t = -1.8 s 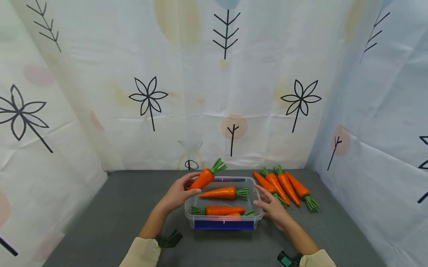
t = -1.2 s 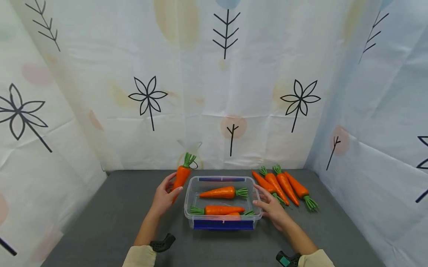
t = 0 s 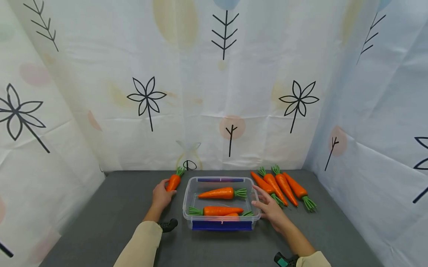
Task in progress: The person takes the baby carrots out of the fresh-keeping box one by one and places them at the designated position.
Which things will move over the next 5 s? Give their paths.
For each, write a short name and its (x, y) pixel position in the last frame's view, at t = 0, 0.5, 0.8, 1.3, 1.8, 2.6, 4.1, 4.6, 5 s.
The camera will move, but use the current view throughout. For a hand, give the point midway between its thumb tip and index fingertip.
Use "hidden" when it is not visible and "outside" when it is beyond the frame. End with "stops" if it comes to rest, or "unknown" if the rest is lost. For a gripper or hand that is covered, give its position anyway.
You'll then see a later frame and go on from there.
orange carrot with green top: (221, 194) (221, 194) (221, 194) (221, 194) (221, 194) (224, 201) (216, 177) (201, 172) (184, 170)
left hand: (170, 186) (170, 180) (176, 172) (200, 173) (216, 185) (221, 200) (212, 180) (197, 176) (180, 175)

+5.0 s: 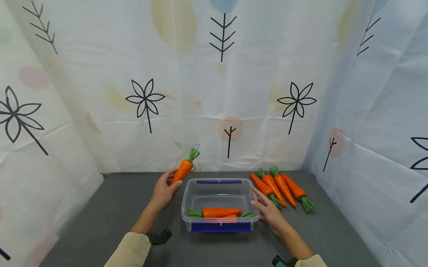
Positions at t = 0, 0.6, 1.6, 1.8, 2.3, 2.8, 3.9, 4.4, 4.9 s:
orange carrot with green top: (183, 171) (166, 181) (159, 190) stops
left hand: (178, 176) (161, 184) (155, 185) (159, 176) (190, 166) (215, 177) (219, 211) (216, 214) (217, 209)

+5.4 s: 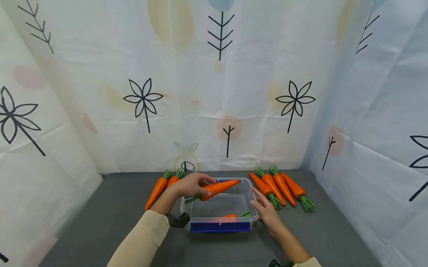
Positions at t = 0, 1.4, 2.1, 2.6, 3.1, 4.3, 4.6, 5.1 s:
orange carrot with green top: (216, 188) (164, 172) (149, 185) (147, 189) stops
left hand: (212, 191) (161, 173) (144, 189) (142, 192) (143, 192) (186, 175) (202, 182) (223, 203)

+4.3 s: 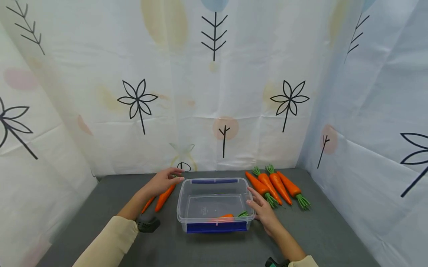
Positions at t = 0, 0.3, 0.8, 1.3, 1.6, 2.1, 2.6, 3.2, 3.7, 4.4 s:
orange carrot with green top: (223, 218) (223, 218) (223, 218) (223, 218) (223, 217) (222, 214) (216, 206) (202, 187) (185, 175) (154, 172)
left hand: (182, 176) (198, 183) (219, 203) (224, 216) (225, 217) (227, 216) (219, 210) (202, 188) (184, 175) (150, 174)

